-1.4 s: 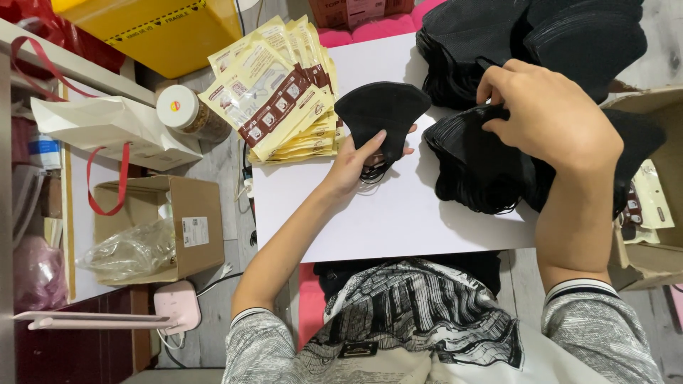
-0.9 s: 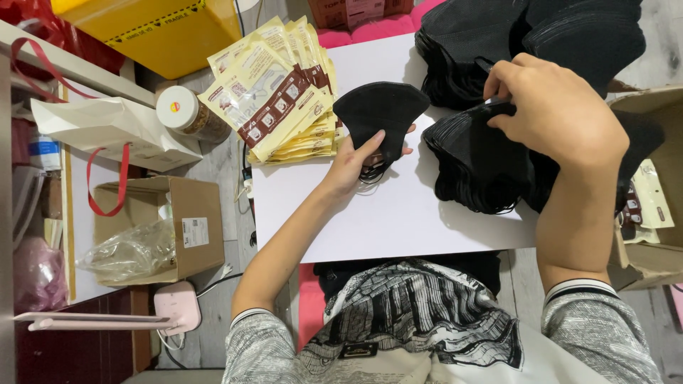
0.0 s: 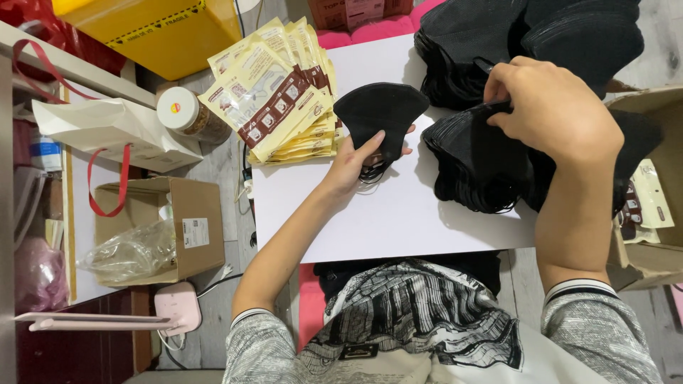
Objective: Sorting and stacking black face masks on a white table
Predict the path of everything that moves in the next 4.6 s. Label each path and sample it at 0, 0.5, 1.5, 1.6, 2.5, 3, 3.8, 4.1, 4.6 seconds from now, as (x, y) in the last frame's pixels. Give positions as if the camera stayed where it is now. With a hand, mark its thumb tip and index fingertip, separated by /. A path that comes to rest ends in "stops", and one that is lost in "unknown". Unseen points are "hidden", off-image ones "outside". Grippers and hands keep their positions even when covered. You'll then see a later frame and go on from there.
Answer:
thin bunch of black face masks: (491, 147) (491, 147) (491, 147) (491, 147) (491, 147) (494, 144) (494, 140) (492, 138) (496, 128)
right hand: (499, 124)/(494, 103) (496, 123)/(494, 108) (496, 123)/(498, 112) (498, 123)/(498, 112) (500, 116)/(502, 109) (501, 115)/(503, 108) (505, 102)/(507, 98) (499, 101)/(494, 97) (502, 91)/(504, 88)

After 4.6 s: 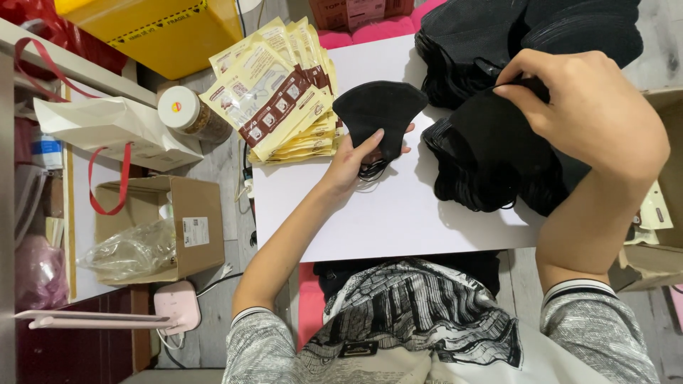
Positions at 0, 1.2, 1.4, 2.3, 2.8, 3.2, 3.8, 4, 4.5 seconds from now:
thin bunch of black face masks: (497, 128) (480, 118) (461, 124) (392, 156) (387, 142) (386, 135) stops
left hand: (383, 131)/(398, 119) (387, 133)/(404, 127) (387, 135)/(399, 141) (389, 137)/(395, 132) (385, 135)/(395, 126) (344, 155)/(359, 143) (380, 148)/(405, 128) (378, 153)/(406, 129) (386, 155)/(417, 135)
right hand: (504, 91)/(506, 88) (499, 75)/(506, 71) (483, 87)/(481, 77) (419, 147)/(426, 134) (411, 128)/(429, 120) (410, 117)/(429, 111) (411, 113)/(432, 109) (412, 113)/(436, 99) (414, 115)/(434, 113)

